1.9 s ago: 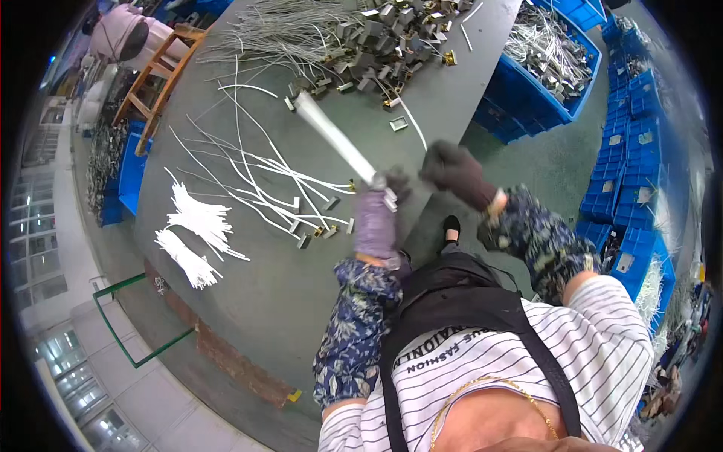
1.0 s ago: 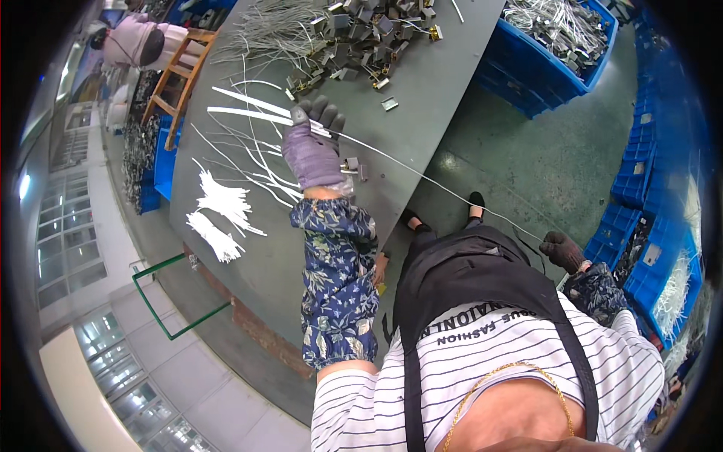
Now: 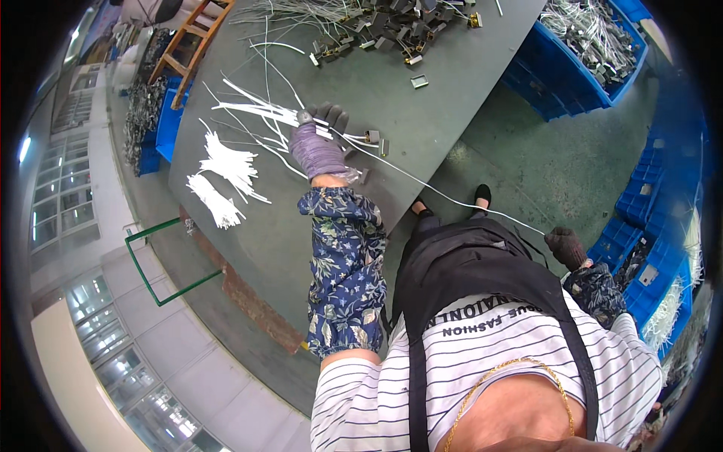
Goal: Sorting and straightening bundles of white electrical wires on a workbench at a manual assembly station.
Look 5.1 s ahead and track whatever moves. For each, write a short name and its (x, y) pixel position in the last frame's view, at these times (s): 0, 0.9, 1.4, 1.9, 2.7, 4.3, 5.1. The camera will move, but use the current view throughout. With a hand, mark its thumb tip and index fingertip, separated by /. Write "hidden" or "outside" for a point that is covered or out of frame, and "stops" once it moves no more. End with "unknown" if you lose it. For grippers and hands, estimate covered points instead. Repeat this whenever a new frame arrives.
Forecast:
small bunch of white sleeves: (269, 110) (278, 116) (304, 119) (269, 103) (409, 93) (297, 111) (403, 85)
wire with metal clip: (429, 186) (420, 202) (425, 163) (327, 110) hidden hidden hidden
wire with metal clip: hidden hidden hidden hidden (468, 169) (323, 88) (323, 88)
left hand: (302, 112)/(313, 109) (316, 126)/(325, 126) (380, 146)/(373, 147) (300, 136)/(308, 146) (439, 120)/(453, 126) (328, 134)/(333, 140) (437, 112)/(449, 114)
right hand: (546, 237)/(551, 244) (548, 242)/(553, 247) (518, 214)/(523, 216) (392, 111)/(399, 77) (531, 248)/(536, 251) (408, 87)/(418, 61) (548, 266)/(547, 264)

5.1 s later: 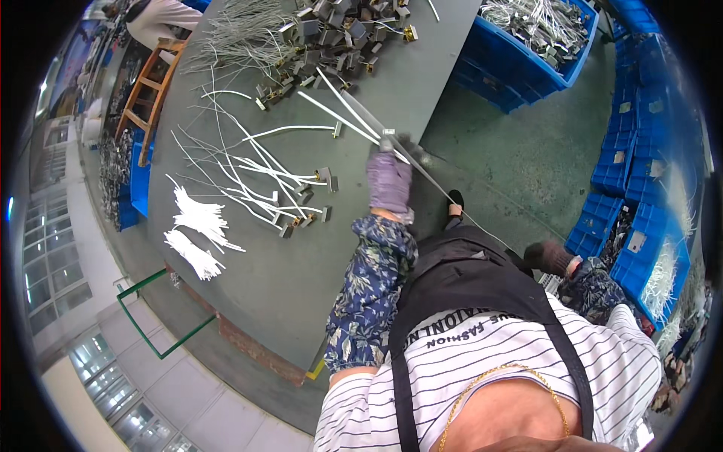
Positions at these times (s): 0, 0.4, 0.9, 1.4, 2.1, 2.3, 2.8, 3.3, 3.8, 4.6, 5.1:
small bunch of white sleeves: (348, 118) (247, 136) (384, 138) (270, 131) (333, 101) (344, 115) (244, 119) (280, 152) hidden hidden hidden
wire with metal clip: (435, 184) (402, 177) (385, 154) (288, 165) (283, 162) (283, 162) hidden hidden hidden hidden hidden
wire with metal clip: hidden hidden hidden hidden (436, 145) (434, 172) (417, 165) (378, 168) (222, 199) stops
left hand: (386, 138)/(400, 137) (290, 133)/(299, 126) (401, 172)/(401, 175) (297, 171)/(304, 175) (379, 130)/(387, 130) (375, 126)/(382, 126) (280, 114)/(290, 109) (350, 161)/(350, 156) (217, 203)/(214, 210) (209, 234)/(209, 240) (220, 239)/(226, 244)
right hand: (527, 263)/(527, 260) (530, 252)/(531, 254) (511, 242)/(509, 239) (354, 187)/(347, 149) (517, 255)/(517, 252) (527, 270)/(529, 267) (535, 264)/(540, 258) (482, 225)/(479, 214) (354, 204)/(354, 178) (246, 223)/(249, 216) (205, 223)/(199, 207)

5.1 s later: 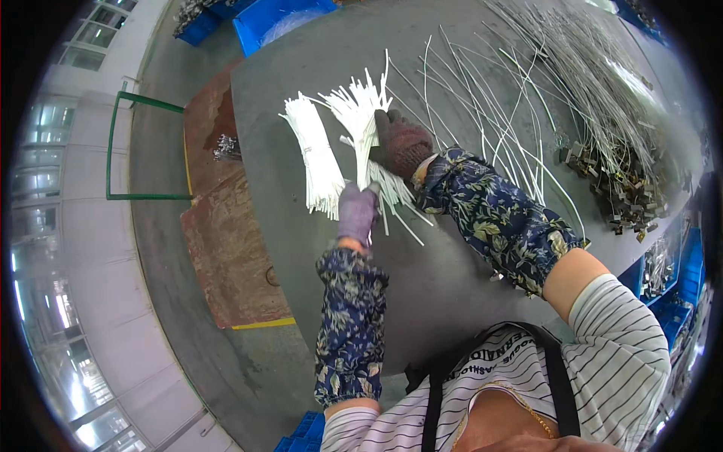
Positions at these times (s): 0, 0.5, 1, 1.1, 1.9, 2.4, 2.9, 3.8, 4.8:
thick bunch of white sleeves: (363, 153) (338, 268) (443, 280) (463, 227) (597, 227) (606, 197) (582, 240) (574, 224) (615, 232)
wire with metal clip: hidden hidden hidden hidden (603, 281) (573, 320) (569, 298) hidden hidden
wire with metal clip: hidden hidden hidden hidden hidden hidden hidden (603, 222) (587, 306)
left hand: (376, 185)/(373, 195) (416, 299)/(412, 290) (503, 269)/(498, 257) (516, 255)/(511, 249) (599, 266)/(598, 264) (607, 228)/(599, 222) (571, 282)/(567, 283) (574, 264)/(568, 272) (595, 268)/(594, 278)
right hand: (374, 147)/(383, 120) (397, 148)/(405, 122) (519, 263)/(508, 242) (542, 257)/(552, 228) (585, 334)/(585, 327) (553, 386)/(549, 387) (560, 365)/(555, 365) (597, 261)/(603, 251) (553, 382)/(551, 380)

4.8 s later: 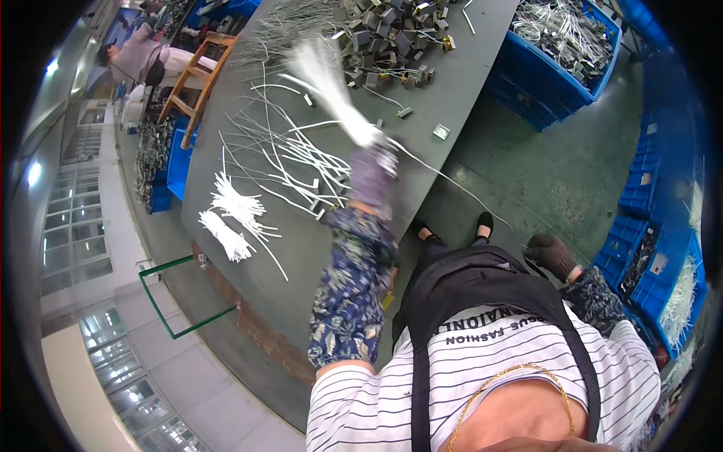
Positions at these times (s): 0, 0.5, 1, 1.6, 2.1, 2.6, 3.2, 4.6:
thick bunch of white sleeves: (337, 102) (350, 116) (326, 129) (278, 105) (292, 134) (291, 132) (364, 115) (274, 134)
wire with metal clip: (418, 160) (336, 120) hidden hidden hidden hidden hidden hidden
wire with metal clip: (373, 93) (373, 93) (379, 111) (440, 176) (416, 171) hidden hidden hidden
wire with metal clip: hidden hidden hidden hidden hidden hidden (411, 137) (433, 191)
left hand: (369, 134)/(380, 141) (364, 151)/(365, 158) (365, 142)/(380, 142) (318, 105)/(329, 106) (338, 138)/(353, 141) (320, 158)/(323, 162) (394, 147)/(410, 143) (309, 133)/(319, 132)
right hand: (529, 254)/(530, 254) (410, 181)/(412, 158) (433, 156)/(434, 154) (544, 258)/(547, 265) (519, 227)/(523, 233) (419, 110)/(428, 81) (471, 224)/(471, 214) (550, 255)/(553, 260)

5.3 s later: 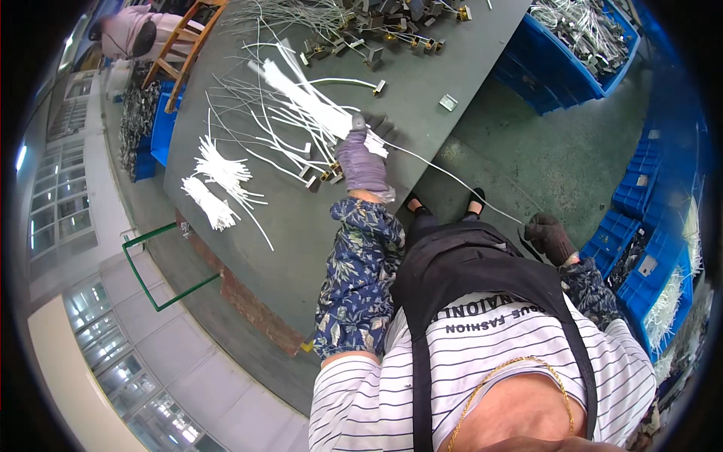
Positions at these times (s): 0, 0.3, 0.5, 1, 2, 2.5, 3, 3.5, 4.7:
thick bunch of white sleeves: (316, 108) (252, 117) (259, 123) (290, 129) (269, 124) (284, 110) (321, 99) (272, 81) (281, 102)
wire with metal clip: (429, 164) (427, 174) (424, 172) (420, 173) (401, 161) hidden hidden hidden hidden
wire with metal clip: hidden hidden hidden hidden hidden hidden (373, 91) (438, 152) hidden
left hand: (356, 113)/(366, 115) (293, 115)/(305, 111) (297, 118)/(305, 112) (330, 134)/(341, 130) (332, 138)/(345, 137) (314, 140)/(322, 148) (361, 113)/(382, 113) (314, 77)/(326, 76) (312, 130)/(315, 138)
right hand: (531, 231)/(534, 235) (546, 234)/(550, 237) (545, 231)/(548, 233) (537, 228)/(539, 227) (512, 204)/(513, 208) (385, 144)/(386, 120) (434, 156)/(435, 148) (537, 252)/(542, 252) (371, 84)/(373, 63)

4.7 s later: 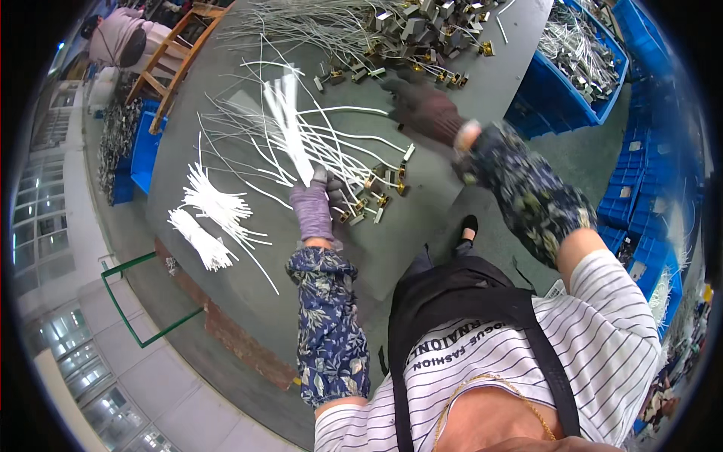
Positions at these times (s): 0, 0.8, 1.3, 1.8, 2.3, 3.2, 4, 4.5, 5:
thick bunch of white sleeves: (290, 133) (302, 117) (290, 104) (312, 128) (245, 155) (292, 142) (338, 125) (276, 161) (317, 133)
wire with metal clip: hidden (462, 189) (458, 184) (428, 149) (367, 184) (360, 174) (352, 161) hidden hidden
left hand: (326, 166)/(328, 175) (356, 120)/(362, 120) (366, 119)/(373, 121) (366, 158)/(364, 161) (286, 151)/(298, 154) (336, 155)/(340, 154) (353, 163)/(352, 173) (305, 179)/(316, 186) (344, 168)/(348, 175)
right hand: (394, 118)/(394, 95) (542, 269)/(540, 269) (543, 263)/(542, 264) (468, 199)/(460, 198) (427, 220)/(414, 217) (419, 208)/(414, 208) (378, 181)/(377, 169) (380, 174)/(377, 164) (373, 223)/(366, 212)

